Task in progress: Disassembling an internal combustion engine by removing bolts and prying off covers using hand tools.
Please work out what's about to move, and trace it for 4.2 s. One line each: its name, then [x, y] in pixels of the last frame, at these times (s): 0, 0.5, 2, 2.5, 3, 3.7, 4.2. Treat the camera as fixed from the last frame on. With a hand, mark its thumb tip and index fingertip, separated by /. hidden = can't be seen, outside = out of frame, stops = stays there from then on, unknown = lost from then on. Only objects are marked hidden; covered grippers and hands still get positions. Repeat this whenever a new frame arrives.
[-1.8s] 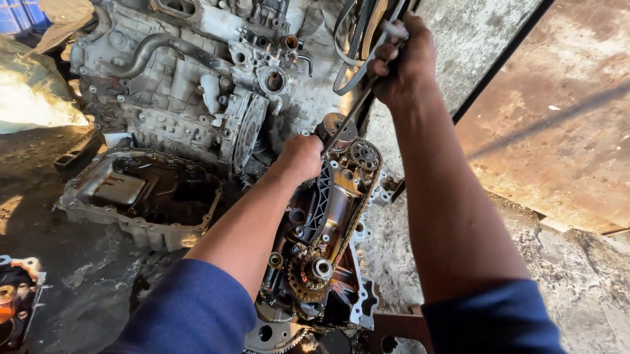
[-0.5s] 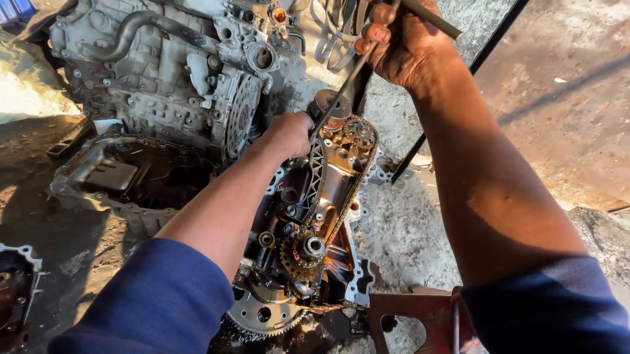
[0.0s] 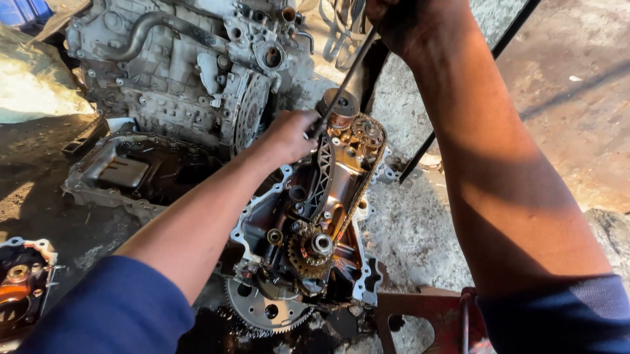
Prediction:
T-handle socket wrench: [358, 59] hidden [336, 85] [347, 76] [349, 73] [365, 63] [344, 59]
left hand: [314, 148]/[317, 127] [289, 152]/[297, 145] [331, 124]/[321, 134] [343, 107]/[331, 120] [350, 91]/[341, 113] [354, 98]/[341, 111] [343, 85]/[334, 103]

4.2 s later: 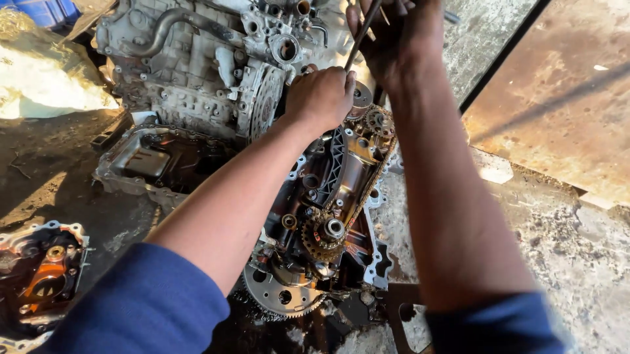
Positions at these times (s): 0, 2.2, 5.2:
T-handle socket wrench: [355, 47] [348, 61] [347, 75]
left hand: [355, 74]/[346, 93] [337, 98]/[328, 114] [309, 150]/[305, 143]

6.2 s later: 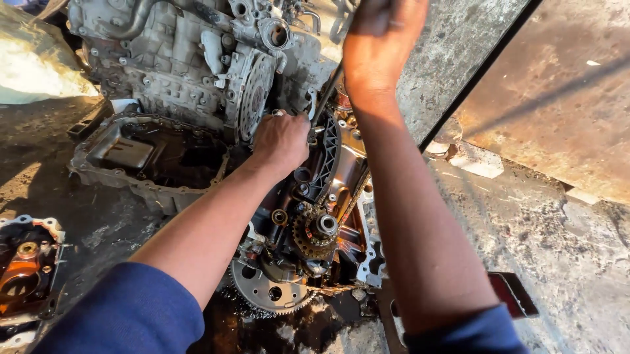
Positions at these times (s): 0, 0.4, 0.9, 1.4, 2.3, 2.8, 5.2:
T-handle socket wrench: [340, 71] [352, 62] [358, 65] [385, 89] [401, 122] [405, 134] outside
small metal chain tensioner: [312, 137] [311, 137] [303, 141] [303, 143] [304, 142] [288, 159] hidden
left hand: [298, 139]/[300, 140] [303, 147]/[298, 141] [304, 147]/[290, 138] [286, 127]/[298, 132] [309, 153]/[289, 129] [276, 158]/[294, 165] outside
right hand: [374, 5]/outside [388, 7]/[382, 6] outside outside/[470, 8] [506, 67]/[493, 71] [546, 74]/[517, 75] [236, 294]/[185, 322]

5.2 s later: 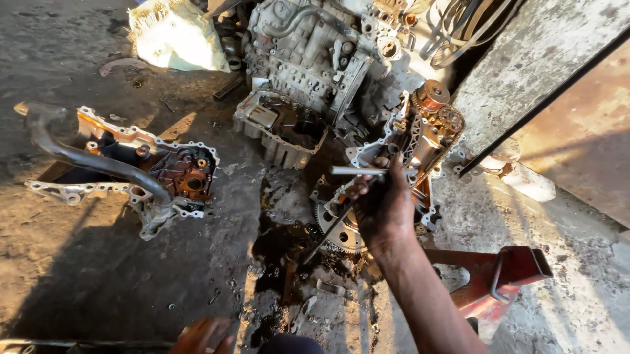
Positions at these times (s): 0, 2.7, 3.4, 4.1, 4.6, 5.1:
curved black chain guide: [413, 138] [413, 138] [411, 139] [383, 119] [351, 124] [358, 130]
oily timing chain: [441, 155] [441, 155] [441, 155] [441, 155] [456, 141] [453, 148]
right hand: [400, 158]/[378, 164] [413, 133]/[423, 130] [404, 133]/[421, 132] [386, 116]/[391, 106] [402, 136]/[410, 133] [401, 147]/[404, 146]

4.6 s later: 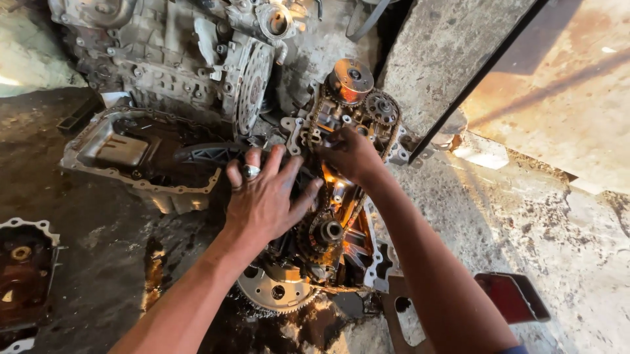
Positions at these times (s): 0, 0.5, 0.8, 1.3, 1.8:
curved black chain guide: [228, 151] [241, 162] [235, 169] stops
oily timing chain: [390, 148] [388, 160] [387, 161] [390, 163] [391, 165]
left hand: [315, 184]/[294, 166] [304, 214]/[303, 200] [317, 217]/[306, 213] [319, 211]/[296, 213] [312, 216]/[300, 212]
right hand: [315, 150]/[328, 140] [316, 168]/[322, 163] [317, 189]/[320, 172] [323, 180]/[324, 177] [318, 177]/[320, 176]

